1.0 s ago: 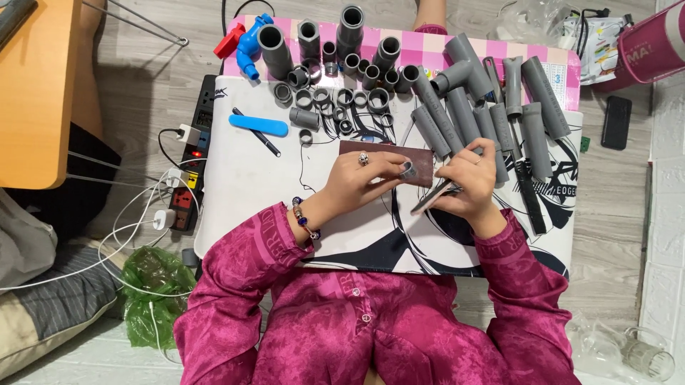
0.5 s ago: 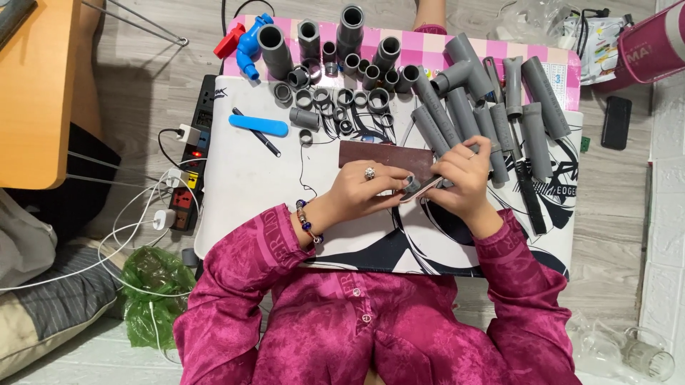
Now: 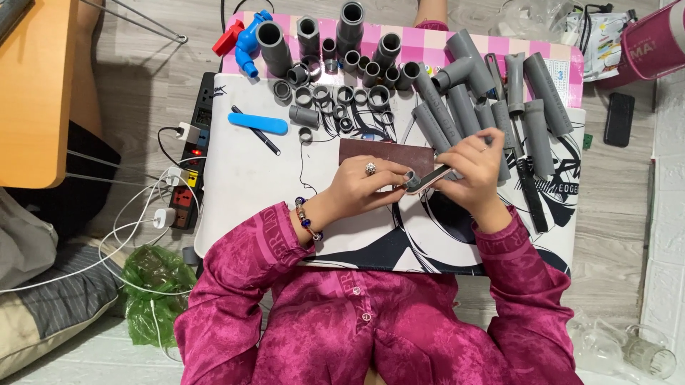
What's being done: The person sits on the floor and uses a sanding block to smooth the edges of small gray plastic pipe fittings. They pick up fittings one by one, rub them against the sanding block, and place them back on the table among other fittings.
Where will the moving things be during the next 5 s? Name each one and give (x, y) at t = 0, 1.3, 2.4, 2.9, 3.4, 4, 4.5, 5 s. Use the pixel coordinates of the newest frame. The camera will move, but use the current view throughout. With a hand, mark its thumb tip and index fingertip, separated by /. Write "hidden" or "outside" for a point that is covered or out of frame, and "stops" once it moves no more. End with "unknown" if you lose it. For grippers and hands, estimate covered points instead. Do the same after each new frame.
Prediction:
flat black sanding file: (439, 173) (429, 183) (436, 178) (446, 171) (433, 180) (450, 167) (434, 182) (469, 160)
right hand: (415, 179)/(437, 161) (405, 183)/(433, 170) (414, 172)/(443, 166) (424, 168)/(450, 160) (409, 184)/(435, 169) (433, 160)/(452, 156) (413, 189)/(436, 167) (435, 162)/(461, 152)

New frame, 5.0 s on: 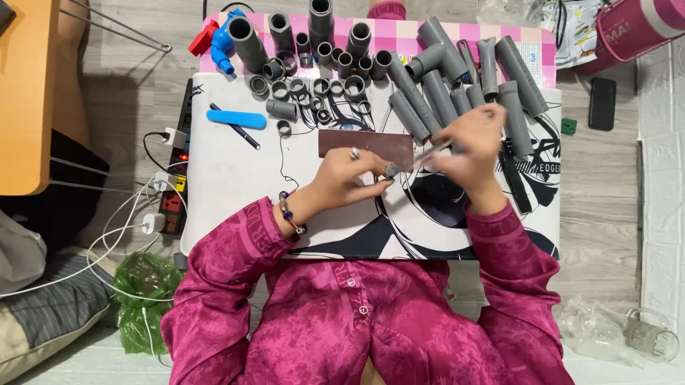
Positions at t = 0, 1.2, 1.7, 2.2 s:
small gray pipe fitting: (392, 170) (378, 158) (209, 163) hidden
flat black sanding file: (442, 147) (436, 148) (613, 171) (585, 210)
left hand: (390, 180)/(382, 177) (385, 171)/(376, 146) (227, 164)/(211, 148) (188, 196)/(194, 194)
right hand: (409, 150)/(435, 140) (429, 158)/(427, 136) (592, 161)/(596, 180) (571, 218)/(566, 221)

